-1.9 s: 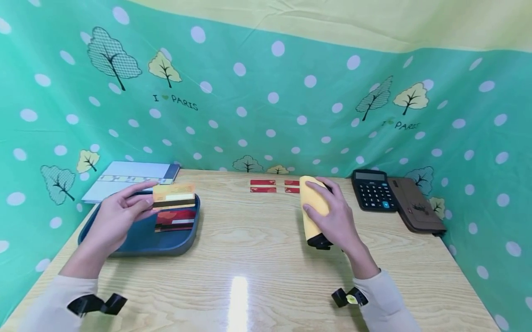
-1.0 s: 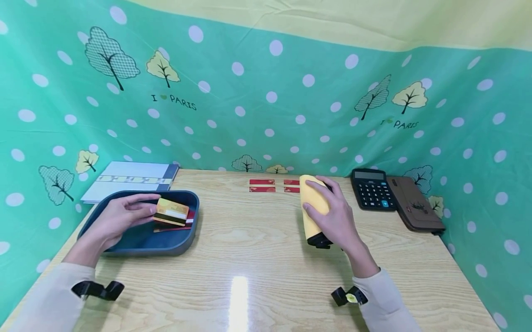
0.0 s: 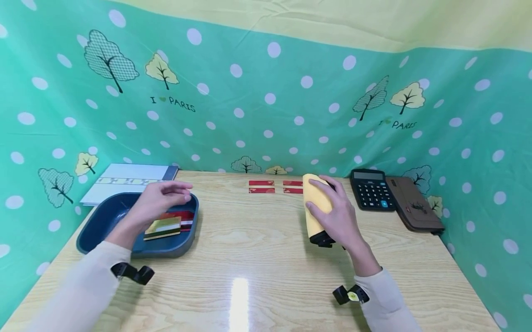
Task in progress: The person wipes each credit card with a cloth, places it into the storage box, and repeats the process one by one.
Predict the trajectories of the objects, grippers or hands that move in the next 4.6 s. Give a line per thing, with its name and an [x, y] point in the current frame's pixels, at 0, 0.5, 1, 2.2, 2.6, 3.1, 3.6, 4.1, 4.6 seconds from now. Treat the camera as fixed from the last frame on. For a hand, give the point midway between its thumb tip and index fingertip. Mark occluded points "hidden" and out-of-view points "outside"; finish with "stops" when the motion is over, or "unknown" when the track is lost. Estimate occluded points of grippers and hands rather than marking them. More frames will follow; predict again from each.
red credit card: [262, 186] [262, 186] [262, 186] [262, 186] [263, 185] [261, 169] [262, 176] [267, 195] [270, 199]
yellow and black cloth: [316, 209] [321, 207] [323, 206] [324, 206] [324, 206] [321, 207] [318, 208] [310, 212] [301, 217]
left hand: [186, 193] [240, 180] [251, 180] [250, 187] [250, 185] [247, 168] [243, 174] [247, 192] [252, 197]
right hand: [306, 193] [312, 191] [313, 190] [314, 190] [314, 189] [311, 191] [308, 192] [299, 196] [288, 203]

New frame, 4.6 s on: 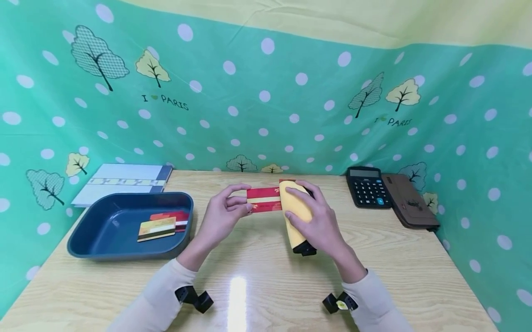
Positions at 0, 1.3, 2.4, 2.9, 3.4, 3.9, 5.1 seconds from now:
yellow and black cloth: [297, 217] [280, 229] [298, 216] [304, 211] stops
left hand: [247, 197] [257, 204] [250, 198] [245, 196] stops
right hand: [284, 202] [264, 218] [285, 200] [293, 196] stops

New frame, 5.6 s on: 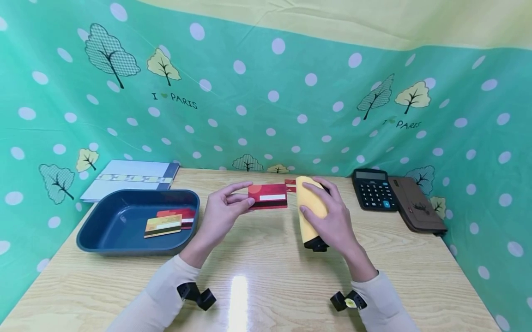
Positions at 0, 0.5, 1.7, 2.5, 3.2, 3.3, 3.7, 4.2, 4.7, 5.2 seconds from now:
red credit card: [268, 196] [272, 198] [268, 204] [267, 204] [277, 201] [276, 201] [263, 193] [213, 189] [175, 196] [171, 207]
yellow and black cloth: [311, 213] [304, 217] [289, 227] [289, 227] [308, 214] [310, 213] stops
left hand: [249, 192] [252, 195] [262, 203] [263, 204] [258, 199] [256, 198] [240, 190] [189, 183] [149, 190] [150, 201]
right hand: [300, 197] [292, 202] [275, 213] [274, 214] [298, 198] [299, 197] stops

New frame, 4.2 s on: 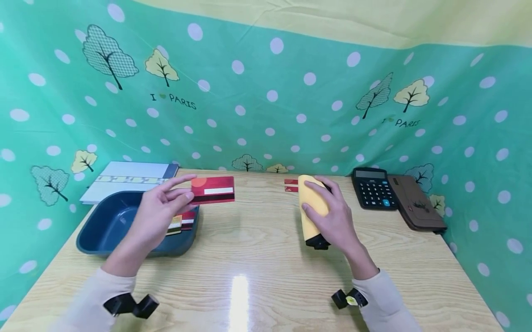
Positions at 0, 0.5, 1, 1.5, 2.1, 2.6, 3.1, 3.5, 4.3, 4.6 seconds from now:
red credit card: [213, 190] [174, 197] [171, 208] [173, 214] [176, 220] stops
red credit card: [292, 185] [292, 185] [292, 185] [292, 185] [292, 185] [292, 185] [292, 185] [292, 185] [292, 185] [307, 182]
yellow and black cloth: [313, 211] [312, 212] [313, 212] [314, 211] [317, 210] [330, 205] [337, 202] stops
left hand: [188, 184] [148, 191] [150, 202] [152, 204] [152, 207] [196, 180] [250, 182] [270, 185] [288, 184] [287, 184]
right hand: [302, 195] [301, 196] [303, 195] [304, 195] [307, 193] [321, 187] [330, 184] stops

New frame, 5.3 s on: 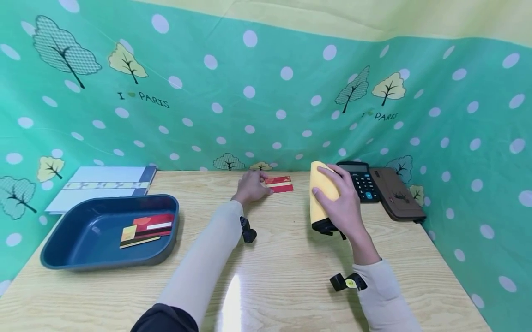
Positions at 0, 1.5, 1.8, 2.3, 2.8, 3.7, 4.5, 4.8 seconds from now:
red credit card: [279, 184] [241, 192] [239, 195] [243, 199] [246, 202] [241, 208] [249, 210] [249, 206]
yellow and black cloth: [322, 196] [303, 205] [296, 209] [284, 217] [282, 219] [268, 230] [284, 217] [291, 212]
left hand: [267, 185] [228, 187] [227, 191] [230, 196] [238, 199] [246, 206] [242, 204] [236, 199]
right hand: [314, 179] [294, 188] [286, 193] [271, 202] [267, 205] [252, 218] [271, 202] [281, 196]

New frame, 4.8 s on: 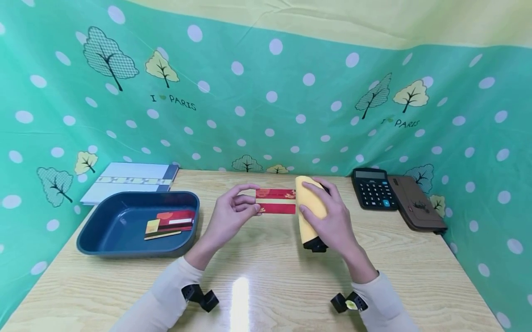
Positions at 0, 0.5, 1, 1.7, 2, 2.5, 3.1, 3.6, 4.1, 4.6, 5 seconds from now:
red credit card: [276, 201] [271, 198] [270, 196] [268, 198] [268, 199] [268, 199] [270, 200] [271, 201] [269, 203] [266, 206] [265, 208]
yellow and black cloth: [309, 213] [313, 211] [313, 212] [313, 212] [312, 212] [311, 213] [304, 218] [302, 219] [295, 223] [288, 230] [285, 231]
right hand: [299, 197] [303, 195] [303, 195] [304, 195] [303, 196] [301, 197] [291, 203] [290, 204] [281, 209] [273, 217] [270, 219]

